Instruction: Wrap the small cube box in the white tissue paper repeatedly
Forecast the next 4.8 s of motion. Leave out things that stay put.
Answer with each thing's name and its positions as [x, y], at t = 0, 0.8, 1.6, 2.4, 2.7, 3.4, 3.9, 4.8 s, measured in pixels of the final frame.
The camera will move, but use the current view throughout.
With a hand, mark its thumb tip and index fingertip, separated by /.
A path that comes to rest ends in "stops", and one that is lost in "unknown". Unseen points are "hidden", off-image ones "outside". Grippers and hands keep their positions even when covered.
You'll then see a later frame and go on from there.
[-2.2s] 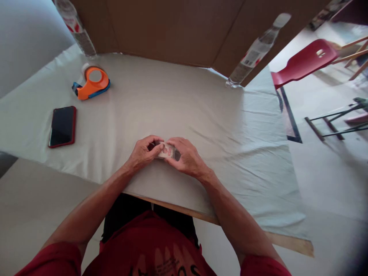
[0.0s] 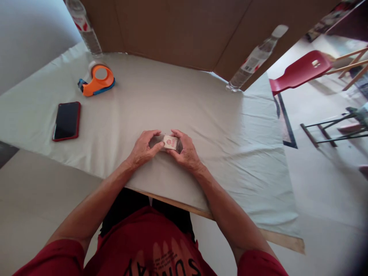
small cube box with red logo: [170, 143] [169, 154] [170, 155] [170, 150] [168, 152] [168, 154] [170, 149] [169, 142]
white tissue paper: [170, 143] [168, 152] [169, 153] [169, 147] [170, 139] [170, 141] [175, 135] [169, 133]
left hand: [162, 143]/[161, 133] [167, 154]/[167, 130] [167, 156]/[170, 133] [169, 157]/[169, 130] [167, 152]/[162, 123] [162, 142]/[167, 137] [165, 144]/[162, 131] [155, 137]/[151, 122]
right hand: [168, 149]/[170, 130] [175, 149]/[173, 142] [174, 146]/[172, 149] [176, 138]/[175, 142] [180, 124]/[180, 130] [171, 142]/[175, 137] [186, 134]/[185, 138] [182, 136]/[184, 129]

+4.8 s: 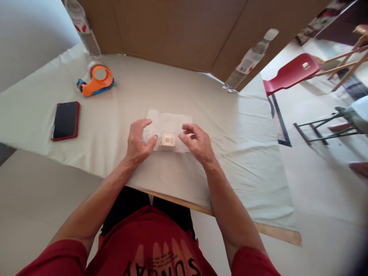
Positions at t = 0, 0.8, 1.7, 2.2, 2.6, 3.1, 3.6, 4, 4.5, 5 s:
small cube box with red logo: [168, 140] [168, 142] [219, 143] [219, 143] [217, 144] [175, 136] [169, 143] stops
white tissue paper: [168, 131] [169, 145] [169, 146] [169, 138] [171, 139] [168, 138] [168, 138] [168, 138] [168, 138] [168, 131]
left hand: [155, 135]/[150, 121] [153, 137]/[155, 135] [147, 136]/[148, 131] [149, 133]/[152, 130] [159, 153]/[162, 140] [159, 156]/[162, 135] [158, 156]/[162, 134] [157, 156]/[163, 134] [152, 167]/[160, 153] [157, 149]/[158, 149]
right hand: [180, 134]/[182, 127] [172, 151]/[170, 139] [190, 147]/[193, 135] [187, 140]/[190, 128] [213, 147]/[217, 133] [176, 143]/[172, 127] [170, 149]/[168, 135] [169, 149]/[167, 134] [170, 150]/[170, 131] [183, 150]/[176, 132]

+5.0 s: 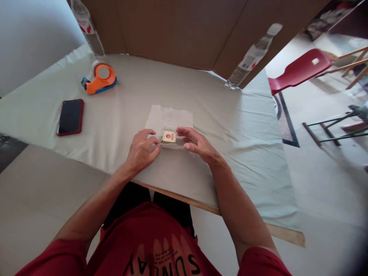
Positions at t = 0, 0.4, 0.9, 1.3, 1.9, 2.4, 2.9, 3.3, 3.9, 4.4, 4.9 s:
left hand: [157, 145]/[158, 146] [162, 140]/[161, 139] [165, 136]/[162, 139] [164, 136]/[161, 139] [164, 136]/[161, 138] [152, 135]/[151, 135] [146, 138]/[142, 138] [153, 138]/[143, 141] [160, 134]/[156, 132] [161, 133]/[158, 132] [160, 141]/[166, 139]
right hand: [182, 145]/[176, 129] [177, 141]/[178, 140] [176, 137]/[177, 139] [176, 136]/[177, 138] [173, 140]/[170, 138] [167, 144]/[162, 138] [169, 141]/[162, 140] [170, 142]/[163, 141] [168, 141]/[163, 141] [167, 144]/[167, 139] [185, 139]/[182, 134]

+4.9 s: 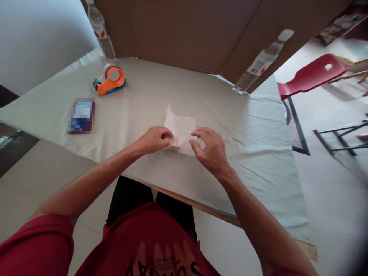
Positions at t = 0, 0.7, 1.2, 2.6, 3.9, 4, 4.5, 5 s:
white tissue paper: [179, 133] [182, 135] [182, 132] [175, 127] [174, 132] stops
smartphone in red case: [82, 116] [82, 116] [82, 116] [82, 116] [84, 113] [83, 112] [107, 118] [118, 122]
left hand: [167, 142]/[172, 140] [169, 142]/[175, 141] [172, 144]/[175, 145] [172, 142]/[178, 135] [96, 121]/[72, 113] [95, 121]/[72, 112] [111, 133]/[91, 107] [119, 140]/[106, 112]
right hand: [191, 141]/[189, 136] [186, 140]/[194, 129] [181, 135]/[189, 123] [178, 147]/[177, 125] [176, 146]/[175, 128] stops

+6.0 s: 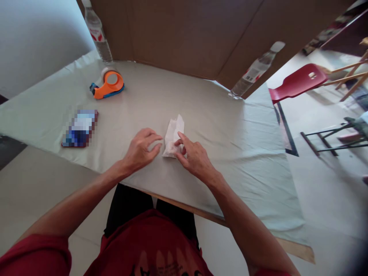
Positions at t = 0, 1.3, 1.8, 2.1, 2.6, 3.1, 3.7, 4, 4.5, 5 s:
white tissue paper: [174, 138] [175, 136] [176, 133] [179, 134] [177, 151] [175, 145] stops
left hand: [158, 142]/[161, 139] [177, 146]/[175, 148] [176, 146]/[175, 149] [175, 145]/[173, 147] [172, 146]/[172, 137] [172, 151]/[174, 141] [174, 149]/[169, 129] [173, 150]/[173, 140] [175, 155]/[176, 145] [175, 154]/[176, 144]
right hand: [177, 153]/[175, 134] [181, 135]/[183, 134] [174, 130]/[175, 132] [175, 133]/[173, 137] [173, 156]/[169, 144] [176, 144]/[172, 139] [188, 141]/[187, 138] [184, 142]/[179, 141] [181, 144]/[175, 149] [180, 135]/[186, 138]

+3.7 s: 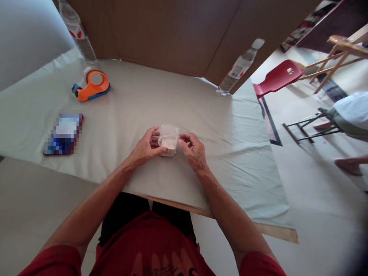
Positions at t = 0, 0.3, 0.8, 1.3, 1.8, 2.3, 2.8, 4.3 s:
left hand: [165, 149]/[160, 129] [165, 150]/[164, 140] [167, 155]/[167, 144] [167, 154]/[167, 144] [167, 151]/[166, 141] [168, 149]/[164, 132] [167, 147]/[164, 128] [163, 141]/[163, 131]
right hand: [178, 140]/[177, 137] [175, 141]/[169, 140] [172, 143]/[166, 148] [170, 134]/[177, 137] [171, 137]/[169, 141] [166, 153]/[168, 135] [173, 136]/[171, 131] [167, 152]/[162, 140]

